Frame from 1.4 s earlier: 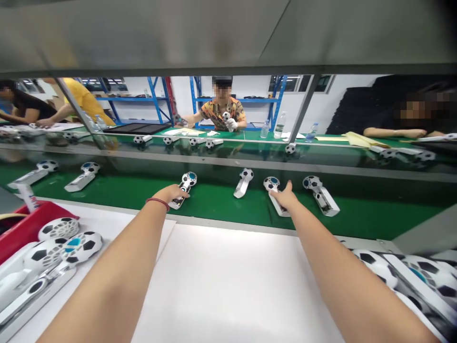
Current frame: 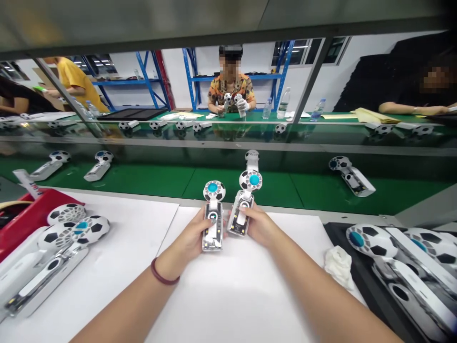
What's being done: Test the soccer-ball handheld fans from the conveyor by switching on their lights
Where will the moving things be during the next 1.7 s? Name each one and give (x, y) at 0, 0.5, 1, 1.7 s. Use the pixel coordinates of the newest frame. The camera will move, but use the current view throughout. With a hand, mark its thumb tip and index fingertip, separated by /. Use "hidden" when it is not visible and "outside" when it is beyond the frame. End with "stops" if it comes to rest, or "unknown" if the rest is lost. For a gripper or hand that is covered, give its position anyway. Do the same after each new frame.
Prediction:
left hand: (219, 219)/(219, 205) (223, 226)/(223, 200) (223, 225)/(220, 198) (224, 229)/(209, 196)
right hand: (239, 207)/(241, 199) (236, 216)/(236, 197) (236, 216)/(236, 195) (235, 221)/(237, 196)

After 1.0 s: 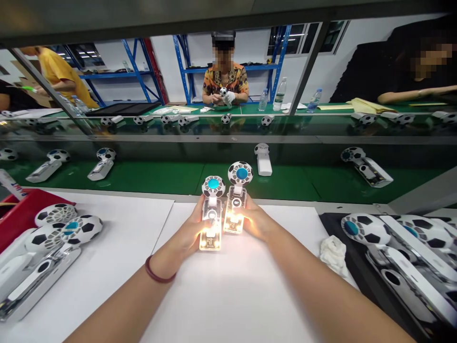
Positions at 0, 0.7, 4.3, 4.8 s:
soccer-ball handheld fan: (237, 196) (236, 197) (315, 158) (315, 158)
soccer-ball handheld fan: (211, 213) (212, 214) (229, 151) (229, 151)
soccer-ball handheld fan: (102, 164) (102, 164) (157, 164) (177, 157)
left hand: (219, 220)/(215, 192) (219, 224)/(204, 191) (166, 169)/(162, 169) (178, 161)/(183, 161)

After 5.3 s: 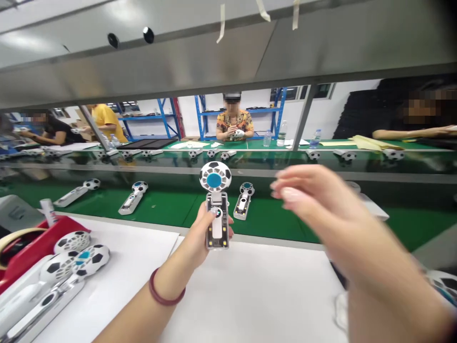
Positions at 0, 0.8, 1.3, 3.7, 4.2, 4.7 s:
soccer-ball handheld fan: (216, 205) (255, 232) (242, 225) hidden (256, 203) (278, 203)
soccer-ball handheld fan: (133, 197) (133, 197) (133, 197) (175, 205) (195, 202) (224, 235)
left hand: (218, 209)/(220, 205) (260, 251)/(249, 224) (250, 245)/(244, 218) (177, 199)/(176, 199) (206, 208)/(203, 208) (223, 236)/(224, 234)
right hand: (283, 193)/(280, 175) (247, 186)/(252, 176) (238, 200)/(235, 183) unknown

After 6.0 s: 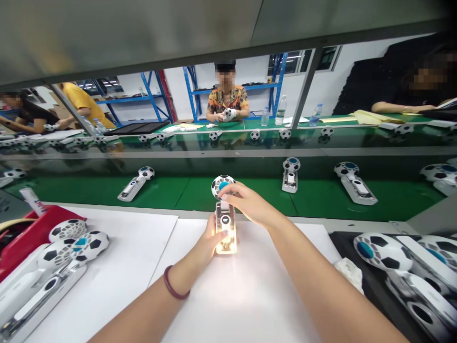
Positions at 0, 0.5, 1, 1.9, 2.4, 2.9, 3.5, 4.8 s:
soccer-ball handheld fan: (226, 214) (226, 215) (226, 215) hidden hidden (297, 163) (266, 160) (266, 160)
soccer-ball handheld fan: (136, 184) (136, 184) (136, 184) (136, 184) (136, 184) (170, 187) (202, 209) (222, 227)
left hand: (230, 228)/(226, 216) (229, 232)/(225, 216) (228, 234)/(225, 216) (223, 225)/(225, 212) (232, 234)/(237, 227) (176, 186)/(174, 187) (224, 217)/(219, 205) (239, 236)/(235, 222)
right hand: (223, 196)/(218, 197) (224, 195)/(218, 198) (224, 199)/(225, 185) unknown

